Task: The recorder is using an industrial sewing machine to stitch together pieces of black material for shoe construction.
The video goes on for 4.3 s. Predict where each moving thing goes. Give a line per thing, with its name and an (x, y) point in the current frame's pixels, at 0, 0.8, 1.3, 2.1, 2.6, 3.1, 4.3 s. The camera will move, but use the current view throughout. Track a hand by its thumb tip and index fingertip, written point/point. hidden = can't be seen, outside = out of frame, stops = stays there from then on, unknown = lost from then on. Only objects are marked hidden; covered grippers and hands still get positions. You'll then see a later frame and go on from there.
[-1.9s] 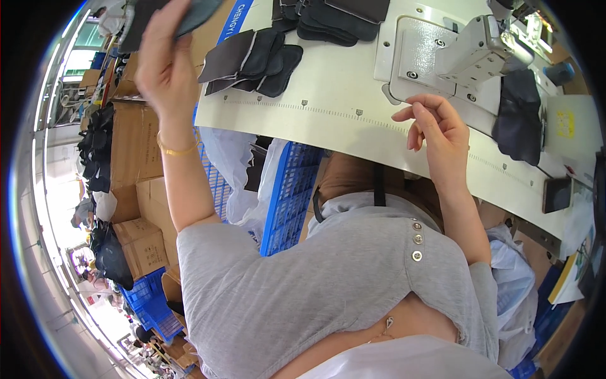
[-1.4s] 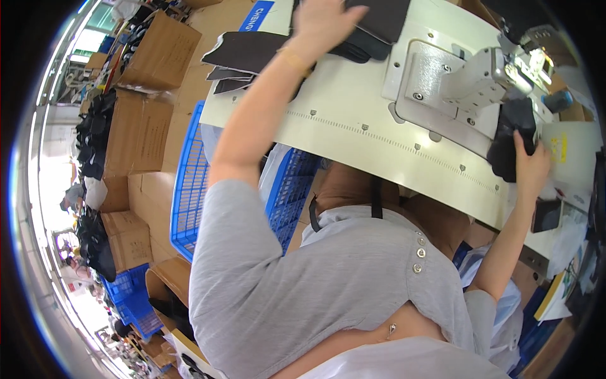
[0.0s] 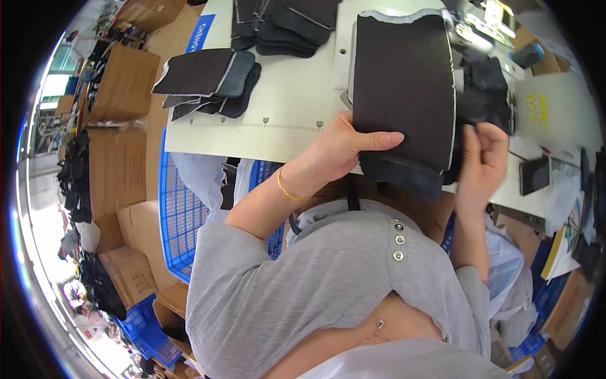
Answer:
dark shoe tongue panel with suede end: (402, 102) (384, 112) (392, 95) (394, 95) (402, 9) (417, 2) (433, 11)
black leather lining piece: (458, 147) (442, 155) hidden hidden hidden hidden hidden
left hand: (399, 136)/(402, 115) (350, 109)/(371, 104) (363, 99)/(361, 77) (362, 92)/(363, 73) (361, 10)/outside outside outside
right hand: (469, 131)/(478, 126) (407, 150)/(408, 136) (429, 141)/(421, 143) (432, 142)/(421, 143) (442, 71)/(424, 72) (457, 54)/(436, 55) (453, 52)/(435, 51)

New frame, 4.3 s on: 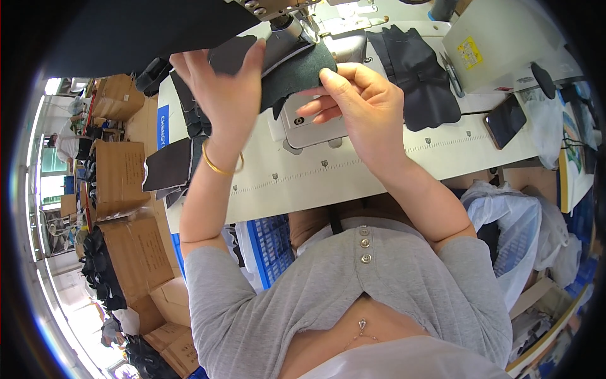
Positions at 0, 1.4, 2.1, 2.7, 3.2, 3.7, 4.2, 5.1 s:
dark shoe tongue panel with suede end: (270, 62) (281, 51) (285, 53) (283, 49) (285, 47) (288, 44) (311, 46) (308, 55)
left hand: (244, 37)/(223, 30) (307, 86)/(316, 63) (302, 88)/(316, 68) (299, 91)/(313, 67) (293, 81)/(307, 57) (292, 72)/(306, 48) (293, 69)/(305, 43) (295, 58)/(307, 45)
right hand: (326, 71)/(315, 78) (325, 79)/(307, 87) (327, 86)/(304, 87) (319, 95)/(300, 81) (304, 94)/(293, 66) (298, 92)/(292, 58) (300, 90)/(290, 64) (274, 87)/(273, 96)

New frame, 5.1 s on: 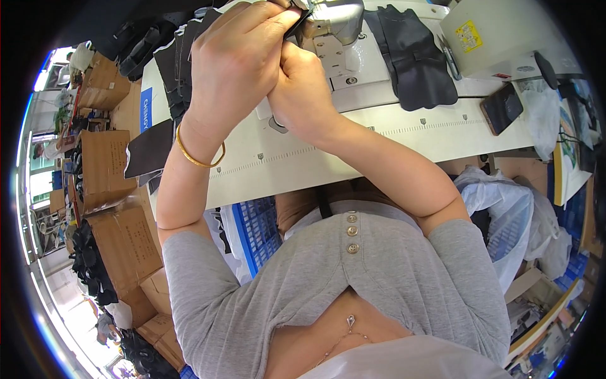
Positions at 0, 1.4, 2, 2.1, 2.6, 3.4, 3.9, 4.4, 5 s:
dark shoe tongue panel with suede end: (297, 26) (308, 33) (294, 26) (295, 26) (295, 28) (289, 23) (284, 20) (288, 21) (293, 26)
left hand: (283, 27)/(297, 13) (290, 44)/(300, 27) (301, 84)/(314, 48) (303, 84)/(314, 50) (306, 86)/(316, 54) (309, 82)/(318, 41) (298, 59)/(320, 30) (308, 66)/(315, 38) (310, 82)/(322, 51)
right hand: (259, 59)/(258, 70) (301, 68)/(303, 82) (316, 76)/(310, 86) (322, 74)/(313, 84) (325, 81)/(319, 87) (325, 70)/(315, 76) (328, 61)/(318, 64) (332, 60)/(311, 66) (329, 69)/(308, 61)

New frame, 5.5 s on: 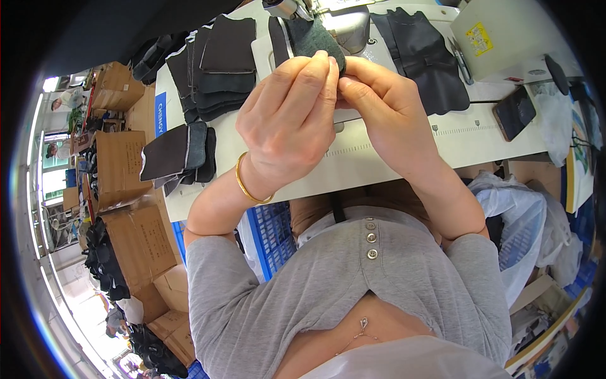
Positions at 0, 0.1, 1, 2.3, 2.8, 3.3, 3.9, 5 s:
dark shoe tongue panel with suede end: (297, 38) (297, 37) (298, 31) (297, 25) (298, 24) (313, 26) (313, 27) (183, 90)
left hand: (317, 97)/(330, 61) (317, 97)/(330, 61) (304, 71)/(314, 50) (296, 64)/(306, 36) (297, 65)/(305, 31) (299, 57)/(305, 27) (298, 54)/(303, 28) (262, 67)/(288, 32)
right hand: (345, 78)/(319, 77) (345, 78)/(321, 77) (327, 69)/(316, 79) (303, 94)/(287, 58) (294, 91)/(283, 64) (297, 83)/(292, 74) (297, 79)/(294, 74) (270, 55)/(254, 67)

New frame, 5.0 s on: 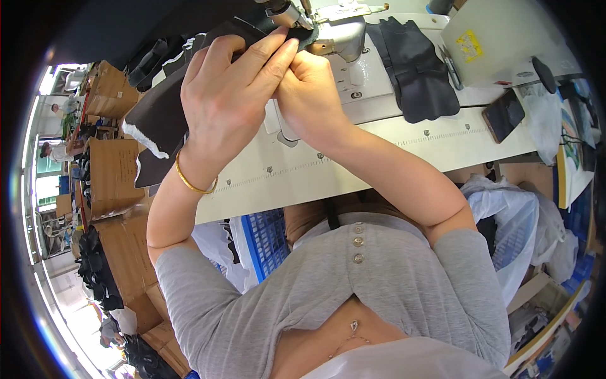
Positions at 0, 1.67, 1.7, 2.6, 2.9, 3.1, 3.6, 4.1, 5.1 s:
dark shoe tongue panel with suede end: (185, 95) (181, 123) (181, 120) (211, 136) (220, 137) (223, 137) (229, 133) (229, 124) (228, 110)
left hand: (262, 75)/(288, 41) (289, 93)/(299, 56) (291, 94)/(300, 57) (309, 101)/(317, 66) (318, 100)/(326, 63) (322, 102)/(330, 63) (322, 99)/(331, 59) (323, 93)/(329, 59) (320, 69)/(332, 43)
right hand: (269, 63)/(253, 75) (286, 72)/(274, 94) (288, 72)/(277, 94) (315, 80)/(313, 105) (322, 81)/(319, 101) (321, 81)/(316, 100) (320, 80)/(317, 96) (318, 71)/(312, 86) (314, 66)/(305, 80)

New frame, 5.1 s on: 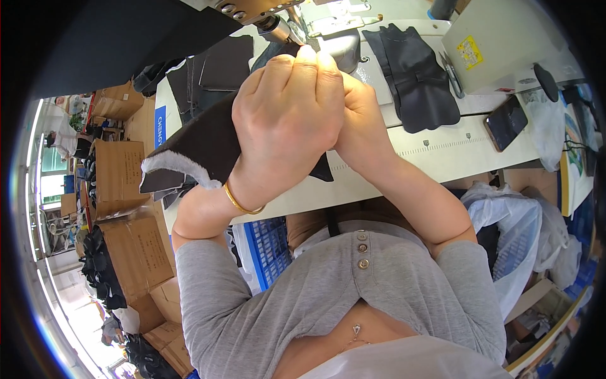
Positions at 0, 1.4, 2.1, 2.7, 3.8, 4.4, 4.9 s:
dark shoe tongue panel with suede end: (220, 133) (282, 151) (297, 182) (174, 161) (173, 155) stops
dark shoe tongue panel with suede end: (225, 66) (225, 66) (225, 66) (225, 66) (299, 128) (310, 156) (302, 152)
black leather lining piece: (420, 79) (420, 79) (420, 79) (420, 79) (383, 131) (360, 147) (364, 160)
left hand: (315, 83)/(325, 57) (253, 151)/(247, 113) (268, 178)/(268, 146) (176, 177)/(179, 160) (300, 169)/(307, 145) (292, 166)/(299, 148) (297, 160)/(295, 140)
right hand: (308, 80)/(301, 93) (325, 111)/(337, 90) (313, 136)/(314, 133) (372, 107)/(369, 93) (390, 108)/(402, 104) (342, 157)/(341, 155) (338, 174)/(336, 158)

